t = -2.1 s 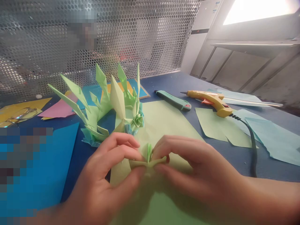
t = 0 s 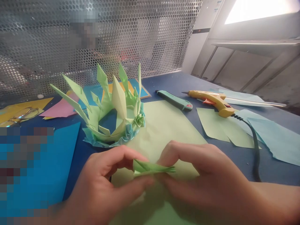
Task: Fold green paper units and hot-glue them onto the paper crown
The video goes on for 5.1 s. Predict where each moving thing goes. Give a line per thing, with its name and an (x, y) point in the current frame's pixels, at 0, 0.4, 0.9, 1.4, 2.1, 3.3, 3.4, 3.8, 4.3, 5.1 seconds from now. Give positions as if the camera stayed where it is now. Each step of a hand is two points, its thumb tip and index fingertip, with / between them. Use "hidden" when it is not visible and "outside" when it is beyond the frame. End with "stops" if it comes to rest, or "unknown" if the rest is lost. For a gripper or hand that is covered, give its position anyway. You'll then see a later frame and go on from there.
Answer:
small folded green paper unit: (152, 168) (152, 168) (148, 160) (152, 166) (164, 188) (151, 163) (149, 158) (152, 162) (150, 163) (152, 171)
left hand: (163, 165)/(152, 158) (153, 170)/(147, 176) (144, 153)/(134, 148) (137, 153)/(144, 139) (145, 175)/(146, 179) (142, 159)/(149, 159) (142, 164)/(147, 150) (153, 168)/(146, 176) (154, 173)/(150, 183) (155, 166)/(154, 182)
right hand: (158, 174)/(167, 186) (156, 180)/(155, 175) (152, 178)/(142, 149) (151, 170)/(157, 175) (152, 167)/(160, 177) (159, 153)/(148, 161) (165, 156)/(144, 153) (155, 161)/(157, 170) (154, 167)/(161, 162) (161, 161)/(154, 178)

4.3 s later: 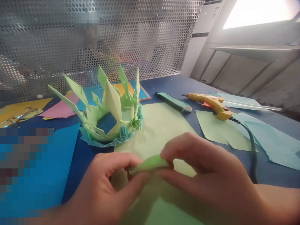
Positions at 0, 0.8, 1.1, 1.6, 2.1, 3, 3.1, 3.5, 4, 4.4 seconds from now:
small folded green paper unit: (150, 164) (152, 173) (155, 176) (157, 185) (155, 186) (143, 163) (144, 162) (148, 165) (149, 161) (150, 160)
left hand: (154, 175)/(150, 185) (155, 168)/(154, 184) (156, 171)/(152, 188) (155, 177)/(142, 199) (156, 185)/(139, 195) (143, 152)/(131, 153) (142, 152)/(136, 153) (145, 159)/(156, 160) (147, 161)/(148, 153) (148, 165)/(152, 162)
right hand: (154, 169)/(161, 164) (161, 163)/(154, 180) (163, 163)/(159, 181) (166, 185)/(165, 195) (154, 183)/(166, 169) (156, 174)/(149, 178) (154, 177)/(149, 177) (154, 178)/(154, 177) (159, 176)/(150, 178) (153, 168)/(162, 175)

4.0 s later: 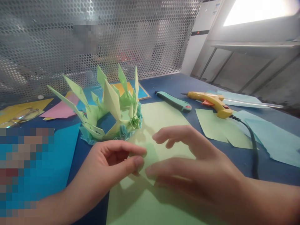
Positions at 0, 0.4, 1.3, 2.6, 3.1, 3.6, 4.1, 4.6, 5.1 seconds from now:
small folded green paper unit: (148, 160) (149, 159) (150, 167) (149, 168) (152, 167) (151, 177) (158, 172) (156, 167) (150, 174)
left hand: (146, 160)/(148, 152) (147, 164)/(151, 160) (145, 173)/(150, 180) (156, 168)/(154, 151) (156, 172)/(156, 147) (149, 157)/(147, 136) (164, 199)/(159, 153) (156, 185)/(155, 182) (158, 176)/(151, 174)
right hand: (158, 175)/(149, 176) (152, 166)/(161, 173) (151, 172)/(162, 182) (159, 172)/(159, 185) (162, 168)/(162, 174) (158, 193)/(139, 175) (164, 171)/(165, 182) (155, 169)/(160, 170) (163, 166)/(150, 175)

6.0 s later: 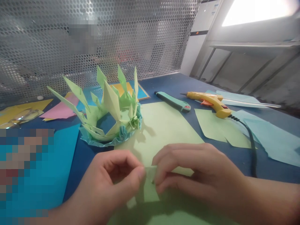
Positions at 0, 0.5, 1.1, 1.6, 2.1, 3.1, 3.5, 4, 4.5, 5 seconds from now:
small folded green paper unit: (150, 180) (151, 171) (147, 164) (142, 158) (144, 157) (147, 165) (147, 167) (151, 176) (153, 180) (149, 166)
left hand: (153, 175)/(145, 183) (154, 162)/(149, 154) (150, 163)/(139, 161) (149, 168)/(138, 158) (152, 164)/(146, 158) (160, 176)/(133, 171) (155, 177)/(133, 172) (161, 187)/(141, 167) (161, 190)/(138, 165) (157, 168)/(144, 156)
right hand: (151, 181)/(161, 193) (159, 170)/(156, 178) (152, 174)/(154, 162) (160, 173)/(146, 181) (159, 166)/(154, 179) (155, 170)/(158, 178) (158, 164)/(156, 175) (157, 194)/(150, 194) (167, 208)/(157, 203) (151, 173)/(159, 182)

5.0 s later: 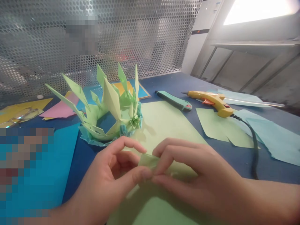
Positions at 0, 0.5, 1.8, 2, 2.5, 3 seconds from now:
left hand: (158, 168)/(145, 156) (161, 183)/(148, 157) (163, 167)/(144, 172) (155, 162)/(146, 178) (150, 167)/(141, 187) (158, 176)/(146, 190)
right hand: (152, 173)/(160, 182) (163, 167)/(156, 176) (151, 175)/(151, 177) (148, 178)/(151, 174) (150, 194)/(156, 181) (150, 192)/(159, 178)

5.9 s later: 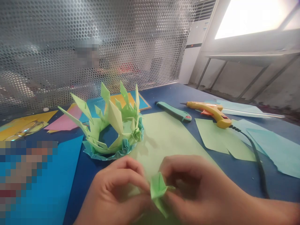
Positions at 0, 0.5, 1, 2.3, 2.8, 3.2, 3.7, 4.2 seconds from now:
small folded green paper unit: (159, 191) (155, 176) (147, 171) (148, 172) (149, 173) (147, 175) (147, 177) (148, 181)
left hand: (166, 203)/(159, 199) (177, 202)/(172, 168) (163, 179)/(153, 158) (174, 184)/(161, 151) (157, 177)/(157, 154) (156, 171)/(152, 149) (159, 174)/(158, 157) (157, 170)/(146, 179)
right hand: (159, 199)/(171, 196) (169, 180)/(170, 190) (162, 175)/(158, 186) (151, 174)/(153, 176) (151, 178)/(154, 180) (151, 177)/(154, 182) (160, 184)/(149, 193) (154, 177)/(158, 186)

